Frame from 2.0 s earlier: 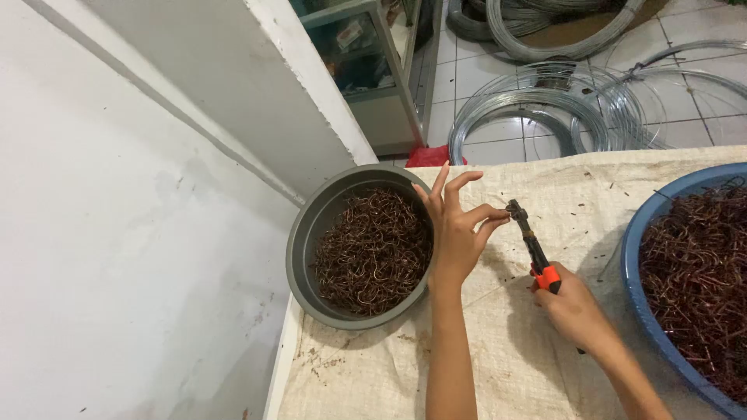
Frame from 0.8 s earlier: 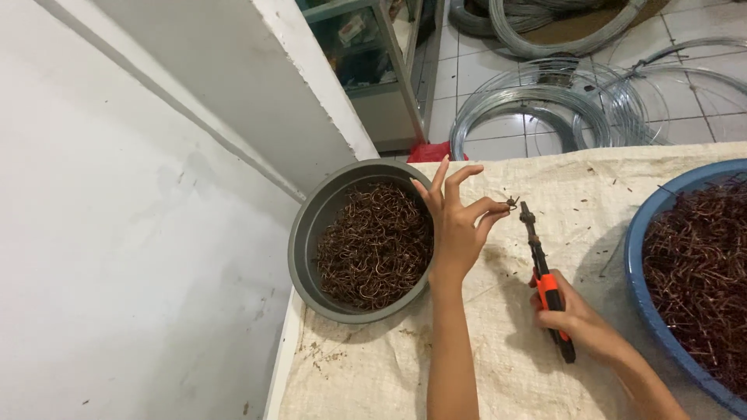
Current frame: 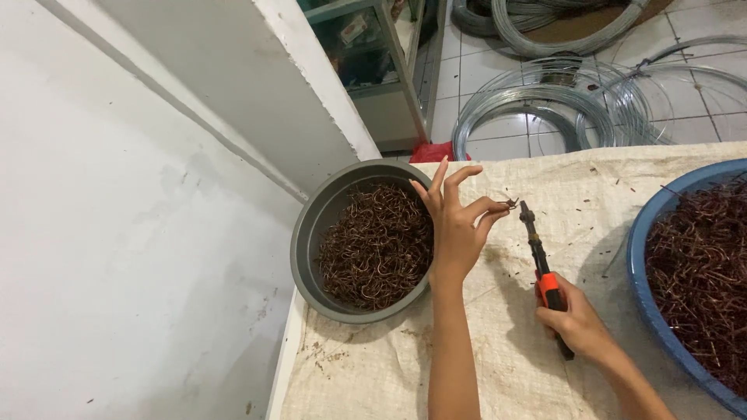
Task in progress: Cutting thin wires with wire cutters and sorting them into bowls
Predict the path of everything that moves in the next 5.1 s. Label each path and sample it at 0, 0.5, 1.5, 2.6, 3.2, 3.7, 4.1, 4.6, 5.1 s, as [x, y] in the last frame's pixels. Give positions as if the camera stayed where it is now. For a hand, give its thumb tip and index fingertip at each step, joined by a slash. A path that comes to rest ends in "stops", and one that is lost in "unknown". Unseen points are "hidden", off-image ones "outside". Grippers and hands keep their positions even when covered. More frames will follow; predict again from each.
right hand: [537, 315]/[538, 301] [543, 312]/[533, 294] [546, 324]/[527, 292] [544, 322]/[538, 306] [538, 330]/[536, 322] [536, 324]/[533, 317] [537, 320]/[525, 300] [517, 287]/[532, 307] [524, 296]/[532, 305]

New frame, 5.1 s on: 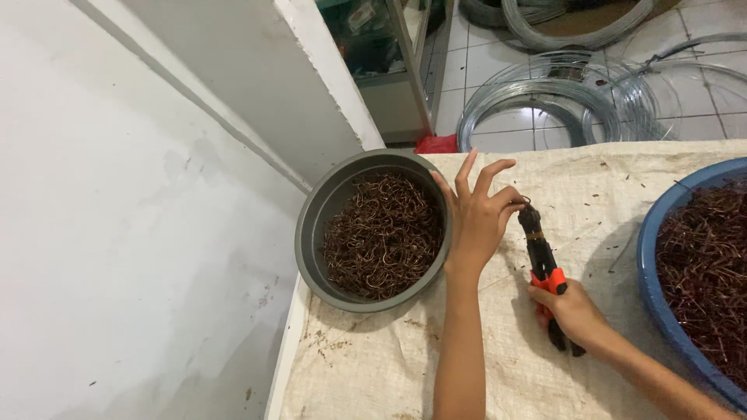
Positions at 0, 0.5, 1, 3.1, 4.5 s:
orange and black wire cutters: [546, 274] [541, 288] [549, 278] [510, 293] [518, 294]
left hand: [524, 205]/[518, 207] [519, 218]/[516, 219] [525, 210]/[518, 204] [389, 243]/[385, 228] [452, 223]/[453, 230]
right hand: [529, 289]/[537, 298] [523, 301]/[538, 312] [536, 296]/[519, 282] [511, 323]/[485, 304] [522, 326]/[494, 305]

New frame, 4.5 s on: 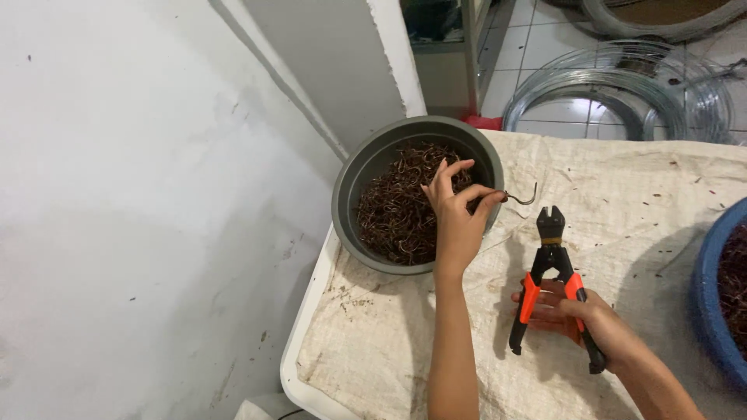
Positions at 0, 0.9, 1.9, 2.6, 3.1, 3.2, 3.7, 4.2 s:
orange and black wire cutters: [553, 278] [615, 283] [628, 282] [628, 280] [622, 282] stops
hook-shaped brown wire piece: [522, 199] [569, 220] [552, 230] [601, 224] [613, 207] [608, 204] [612, 215] [602, 199]
left hand: [501, 194]/[500, 202] [569, 203]/[560, 202] [548, 238]/[551, 229] [586, 226]/[587, 228] [597, 217]/[596, 210] [597, 224]/[594, 209] [608, 235]/[607, 234] [599, 220]/[597, 220]
right hand: [551, 309]/[524, 285] [601, 311]/[589, 285] [613, 307]/[597, 290] [611, 301]/[599, 295] [608, 307]/[608, 311] [610, 307]/[611, 315] [607, 304]/[594, 301] [603, 309]/[593, 298]

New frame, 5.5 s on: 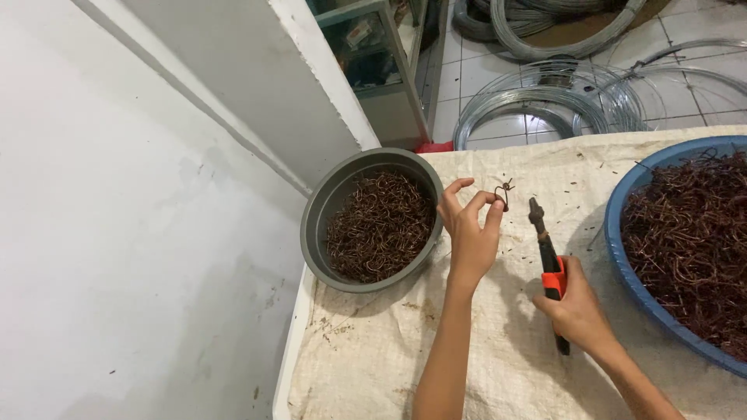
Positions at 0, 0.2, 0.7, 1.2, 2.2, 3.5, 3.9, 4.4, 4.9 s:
orange and black wire cutters: [552, 271] [550, 270] [547, 267] [550, 266] [548, 268] [544, 256] [541, 256] [552, 258] [549, 264]
hook-shaped brown wire piece: [502, 192] [508, 195] [509, 198] [517, 202] [523, 201] [505, 207] [522, 224] [516, 230] [516, 231]
left hand: [499, 205]/[500, 210] [504, 207]/[507, 214] [505, 210]/[509, 216] [512, 214]/[513, 219] [529, 218]/[518, 199] [489, 207]/[494, 208] [481, 210]/[488, 210] [506, 220]/[511, 220] [496, 236]/[506, 220]
right hand: [533, 296]/[551, 277] [531, 291]/[551, 274] [535, 289]/[550, 266] [534, 293]/[555, 264] [542, 290]/[532, 270] [540, 270]/[557, 279] [536, 270]/[536, 275] [564, 234]/[533, 264] [561, 233]/[523, 275]

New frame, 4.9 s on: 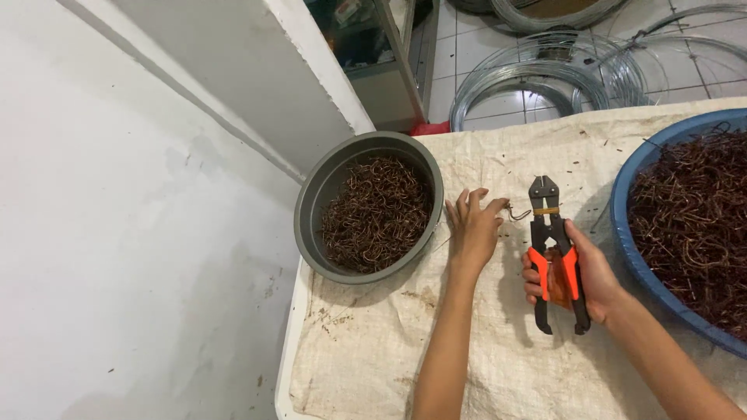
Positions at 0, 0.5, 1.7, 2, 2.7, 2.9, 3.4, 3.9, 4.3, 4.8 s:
hook-shaped brown wire piece: [517, 216] [503, 182] [512, 185] stops
left hand: [497, 221]/[506, 204] [495, 200]/[495, 202] [504, 201]/[507, 204] [506, 202]/[507, 202] [500, 200]/[500, 202] [502, 200]/[501, 203] [508, 205]/[505, 211] stops
right hand: [564, 218]/[525, 262] [565, 230]/[550, 284] [549, 244]/[550, 277] [556, 241]/[544, 277] [545, 246]/[544, 280] [544, 244]/[544, 279] [553, 236]/[556, 278] [563, 235]/[544, 277] [563, 232]/[536, 270] [557, 234]/[557, 287]

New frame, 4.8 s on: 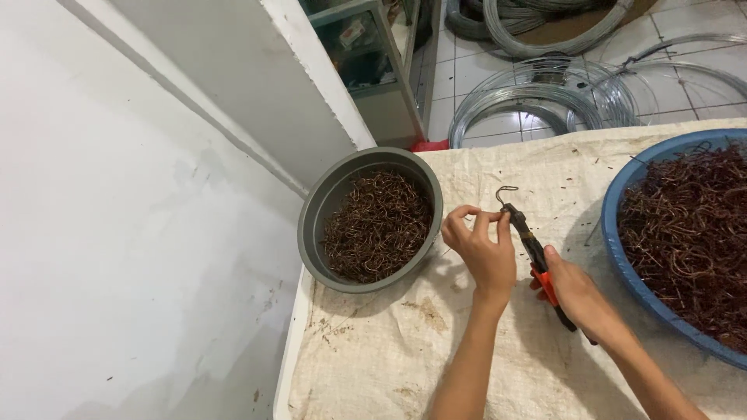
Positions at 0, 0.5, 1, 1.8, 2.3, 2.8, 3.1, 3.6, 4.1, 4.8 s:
hook-shaped brown wire piece: [502, 195] [496, 197] [499, 197] [502, 199] [505, 201] [505, 209] [504, 210] [505, 213] [513, 207] [525, 216]
left hand: [505, 212]/[500, 218] [501, 213]/[495, 220] [501, 214]/[497, 216] [509, 196]/[504, 187] [512, 184]/[504, 193] [515, 185]/[506, 197] [514, 187]/[505, 198] [516, 185]/[508, 202] [517, 186]/[509, 201] [531, 200]/[527, 202]
right hand: [548, 243]/[549, 295] [544, 246]/[544, 291] [544, 246]/[537, 286] [553, 240]/[534, 284] [551, 248]/[527, 293] [550, 250]/[522, 295] [550, 250]/[524, 295] [550, 251]/[522, 292] [549, 250]/[523, 287] [550, 245]/[529, 292]

